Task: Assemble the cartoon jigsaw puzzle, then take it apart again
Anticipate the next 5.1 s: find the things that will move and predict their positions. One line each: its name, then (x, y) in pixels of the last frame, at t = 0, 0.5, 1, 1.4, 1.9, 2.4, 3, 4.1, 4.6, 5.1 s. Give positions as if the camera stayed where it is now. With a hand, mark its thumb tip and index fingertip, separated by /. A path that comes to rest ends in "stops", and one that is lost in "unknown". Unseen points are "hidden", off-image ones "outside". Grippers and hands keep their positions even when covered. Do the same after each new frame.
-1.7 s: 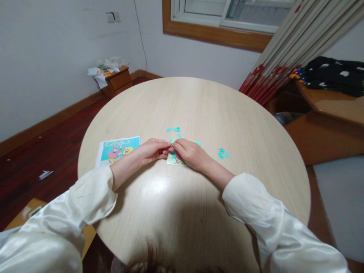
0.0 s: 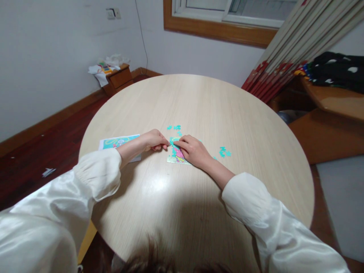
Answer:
left hand: (171, 146)/(166, 148) (169, 145)/(165, 148) (162, 149)/(169, 144) (165, 148)/(169, 145) (162, 145)/(167, 142) (167, 146)/(167, 144) (167, 147)/(168, 147) (166, 145)/(164, 141) (174, 142)/(170, 146) (172, 144)/(169, 149)
right hand: (180, 146)/(173, 145) (178, 147)/(172, 147) (179, 146)/(174, 147) (179, 146)/(173, 146) (184, 143)/(174, 141) (184, 144)/(174, 145) (182, 144)/(173, 142) (180, 145)/(170, 143) (180, 146)/(171, 144) (181, 139)/(173, 136)

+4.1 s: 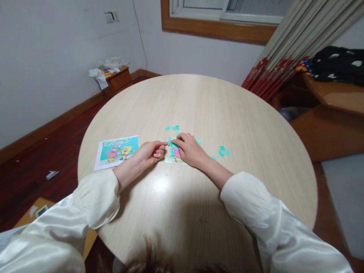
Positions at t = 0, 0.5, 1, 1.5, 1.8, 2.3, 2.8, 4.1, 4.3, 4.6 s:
partly assembled cartoon jigsaw puzzle: (182, 152) (182, 152) (182, 152) (182, 152) (182, 152) (182, 152) (182, 152) (191, 158) stops
turquoise puzzle piece with pale markings: (169, 142) (172, 142) (172, 141) (174, 140) (173, 141) (173, 141) (173, 141) (176, 143) stops
turquoise puzzle piece: hidden hidden hidden (202, 130) (209, 131) stops
left hand: (165, 146)/(163, 142) (173, 143)/(168, 147) (170, 145)/(167, 150) (173, 142)/(175, 147) (176, 159)/(181, 153) (179, 165)/(183, 154) (179, 168)/(184, 159) (183, 168)/(190, 159) (177, 162)/(184, 157) (173, 161)/(178, 160)
right hand: (179, 146)/(169, 144) (179, 146)/(169, 145) (180, 140)/(171, 137) (202, 129)/(197, 129) (212, 130)/(207, 131) (222, 144)/(218, 145) (232, 148)/(227, 146) (197, 169)/(190, 162) stops

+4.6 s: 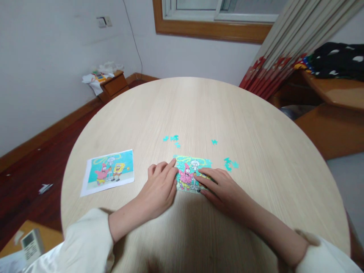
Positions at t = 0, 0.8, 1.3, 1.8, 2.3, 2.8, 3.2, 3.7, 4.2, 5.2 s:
turquoise puzzle piece: (172, 138) (172, 138) (172, 138) (171, 140) (165, 143) (173, 160) stops
turquoise puzzle piece: (176, 137) (176, 137) (176, 137) (176, 137) (169, 144) stops
left hand: (174, 179)/(178, 176) (174, 176)/(180, 175) (171, 150)/(173, 146) (170, 151)/(174, 143) (164, 148)/(167, 145) (172, 162)/(173, 161) (175, 165)/(175, 166) (174, 165)/(173, 166) (168, 162)/(176, 162) (163, 163)/(174, 164)

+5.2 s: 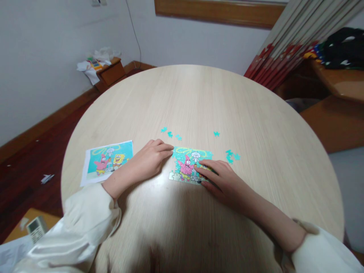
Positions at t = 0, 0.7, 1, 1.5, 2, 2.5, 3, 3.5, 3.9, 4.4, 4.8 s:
turquoise puzzle piece: (164, 130) (164, 130) (164, 130) (164, 130) (164, 130) (164, 130) (164, 130) (165, 130) (161, 135) (161, 140) (161, 140)
left hand: (163, 155)/(175, 156) (164, 155)/(172, 158) (162, 156)/(171, 160) (162, 157)/(171, 161) (162, 158)/(171, 162) (163, 158)/(171, 161) (163, 146)/(174, 145) (156, 143)/(165, 131) (157, 138)/(160, 136) (157, 139)/(164, 139) (161, 141)/(162, 139)

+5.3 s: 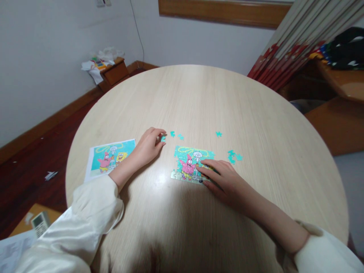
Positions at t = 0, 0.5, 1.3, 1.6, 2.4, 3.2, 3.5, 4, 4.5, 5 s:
turquoise puzzle piece: (163, 138) (172, 150) (175, 158) (175, 159) (175, 158) (175, 161) stops
left hand: (162, 142)/(167, 136) (172, 150)/(170, 147) (176, 160)/(175, 159) (172, 160)/(175, 161) (168, 157)/(175, 160) (166, 160)/(171, 164) (165, 161)/(171, 165) (165, 162)/(170, 167) (165, 163)/(169, 169) (165, 165)/(170, 170)

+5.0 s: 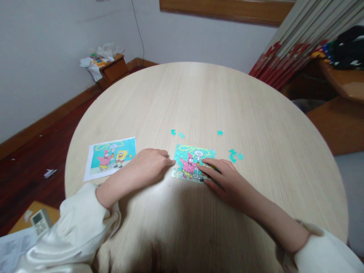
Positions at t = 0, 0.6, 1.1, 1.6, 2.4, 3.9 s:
light turquoise puzzle piece: (182, 135) (182, 135) (182, 136) (175, 138) stops
left hand: (166, 164)/(171, 169) (166, 152)/(172, 156) (172, 140)/(181, 133) (173, 140)/(174, 140) (173, 140)/(173, 138) (192, 159)/(184, 170)
right hand: (207, 177)/(197, 168) (207, 177)/(196, 169) (206, 177)/(197, 169) (206, 177)/(197, 169) (220, 136)/(216, 127) (187, 172)/(181, 169)

